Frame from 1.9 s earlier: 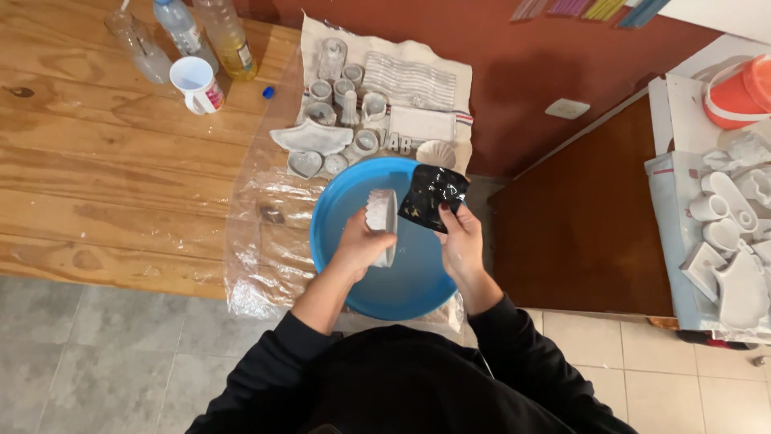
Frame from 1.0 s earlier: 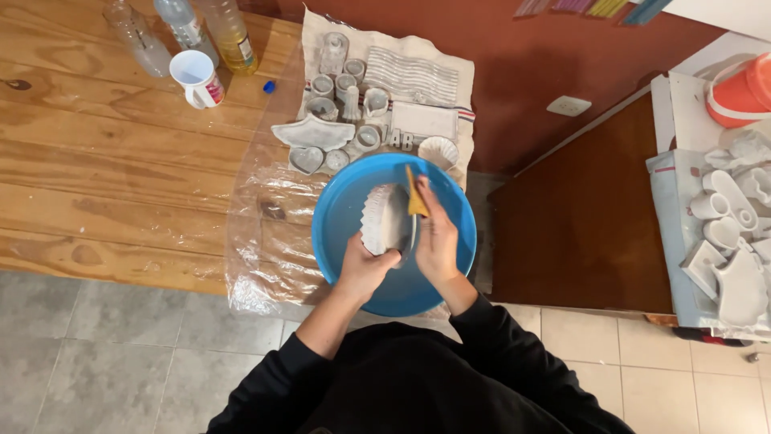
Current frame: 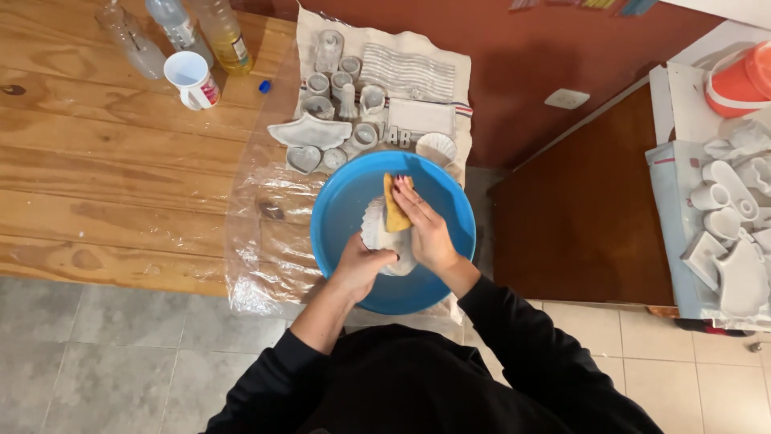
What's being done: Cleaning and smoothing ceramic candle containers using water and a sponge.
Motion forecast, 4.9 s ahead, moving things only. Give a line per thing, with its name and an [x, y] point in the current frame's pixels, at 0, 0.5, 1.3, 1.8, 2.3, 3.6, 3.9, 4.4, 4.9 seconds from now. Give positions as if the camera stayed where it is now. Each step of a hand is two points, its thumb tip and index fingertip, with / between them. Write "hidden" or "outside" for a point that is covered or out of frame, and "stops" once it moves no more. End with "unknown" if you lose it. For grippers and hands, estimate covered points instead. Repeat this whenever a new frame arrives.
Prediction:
white scalloped ceramic container: [385, 236] [386, 238] [385, 227] [379, 226] [380, 228] [388, 241] [385, 240] [391, 242] [393, 251]
black and yellow sanding pad: [396, 204] [396, 207] [416, 205] [425, 185] [398, 212] [401, 216] [402, 214] [394, 219] [407, 217]
right hand: [412, 219]/[396, 191] [407, 219]/[396, 196] [413, 203]/[420, 189] [444, 183]/[444, 177] [396, 224]/[401, 197] [409, 223]/[396, 195] [399, 237]/[384, 217] [395, 240]/[375, 223] [414, 237]/[388, 215]

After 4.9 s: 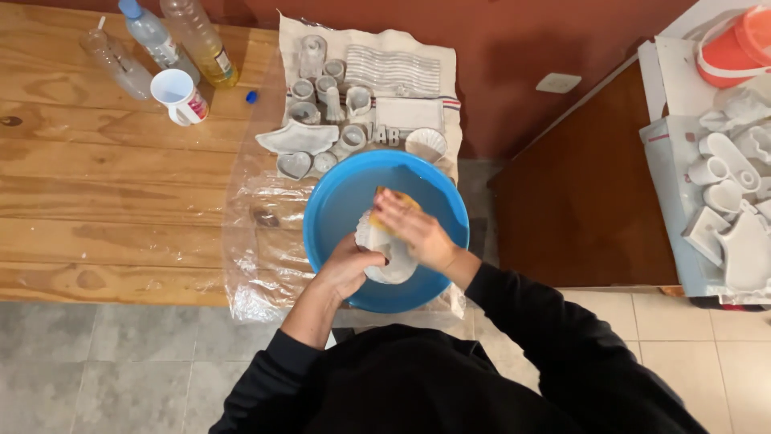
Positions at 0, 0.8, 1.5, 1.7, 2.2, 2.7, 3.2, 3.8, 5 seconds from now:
white scalloped ceramic container: [385, 246] [382, 248] [385, 246] [384, 246] [381, 239] [375, 235] [370, 228] [373, 210] [367, 201]
black and yellow sanding pad: [395, 211] [397, 212] [390, 215] [394, 210] [392, 214] [384, 217] [378, 215] [402, 213] [398, 218]
left hand: [384, 257]/[390, 233] [383, 259]/[390, 232] [385, 261]/[391, 237] [385, 261]/[390, 236] [386, 258]/[389, 231] [384, 256]/[385, 226] [385, 255]/[386, 232] [397, 236]/[381, 208] [393, 225]/[376, 197]
right hand: [404, 230]/[376, 210] [392, 236]/[370, 224] [404, 223]/[379, 200] [406, 227]/[373, 207] [405, 225]/[383, 201] [387, 244]/[368, 221] [389, 239]/[369, 215] [402, 216]/[397, 194] [405, 232]/[395, 205]

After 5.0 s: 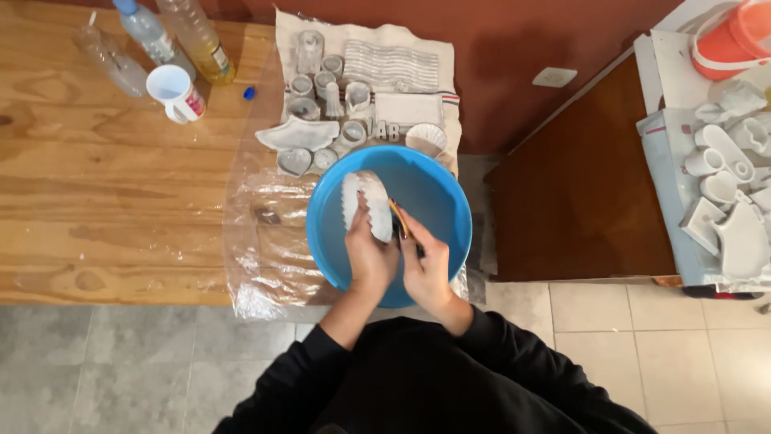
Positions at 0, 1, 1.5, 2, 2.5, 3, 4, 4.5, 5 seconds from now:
white scalloped ceramic container: [369, 205] [380, 215] [387, 218] [382, 220] [383, 215] [388, 216] [388, 214] [388, 220] [389, 222]
black and yellow sanding pad: [401, 222] [405, 217] [411, 213] [408, 222] [413, 222] [413, 196] [419, 219] [412, 211] [411, 199]
left hand: [395, 229]/[378, 201] [403, 240]/[387, 212] [413, 244]/[399, 213] [406, 248]/[391, 224] [407, 243]/[399, 218] stops
right hand: [408, 236]/[398, 209] [409, 226]/[404, 199] [411, 220]/[407, 197] [413, 243]/[409, 211] [418, 240]/[413, 213] [419, 209]/[411, 187] [428, 231]/[418, 206] [422, 224]/[414, 199] [417, 210]/[410, 186]

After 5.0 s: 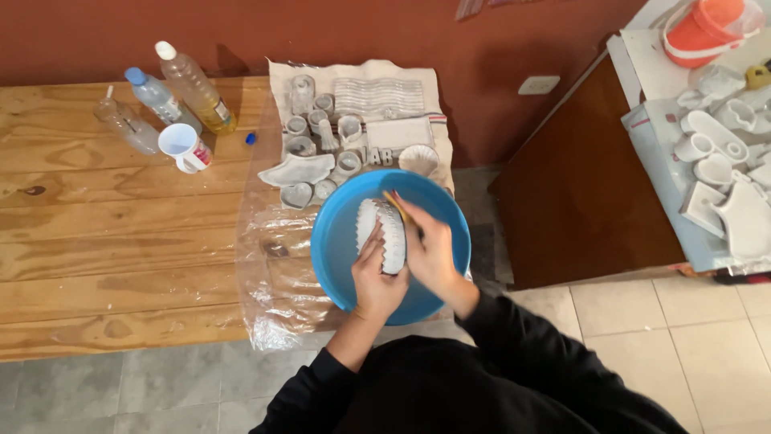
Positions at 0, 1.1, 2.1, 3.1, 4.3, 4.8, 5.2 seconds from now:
white scalloped ceramic container: [382, 234] [376, 231] [397, 237] [378, 228] [374, 230] stops
black and yellow sanding pad: [399, 210] [405, 262] [383, 207] [402, 245] [396, 239] [384, 222] [388, 232]
left hand: [402, 257]/[393, 230] [399, 252]/[386, 231] [418, 263]/[409, 248] [400, 253]/[389, 226] [399, 247]/[386, 225] [392, 253]/[379, 230] [391, 258]/[382, 237]
right hand: [406, 219]/[396, 198] [413, 271]/[401, 246] [405, 208]/[398, 199] [414, 257]/[400, 227] [410, 251]/[394, 224] [399, 240]/[384, 213] [402, 251]/[386, 218]

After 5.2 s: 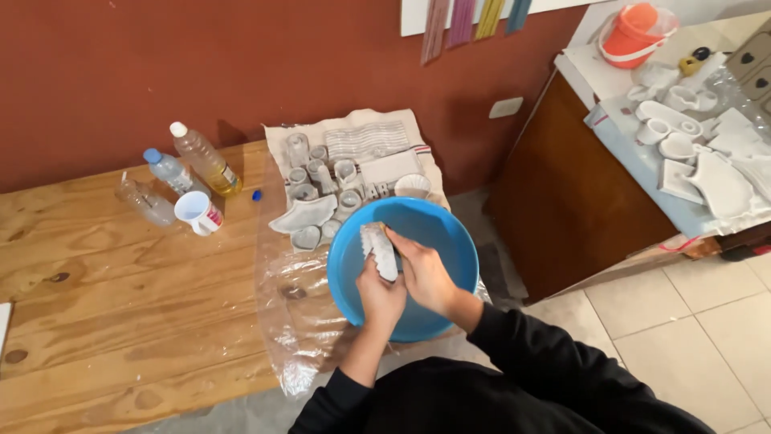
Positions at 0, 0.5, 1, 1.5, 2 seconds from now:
white scalloped ceramic container: [379, 250] [378, 247] [380, 242] [392, 255] [398, 265]
black and yellow sanding pad: [393, 244] [391, 240] [400, 245] [408, 219] [412, 216]
right hand: [409, 258]/[389, 231] [410, 262]/[389, 233] [413, 269]/[394, 241] [417, 244]/[394, 226] [418, 248]/[398, 228]

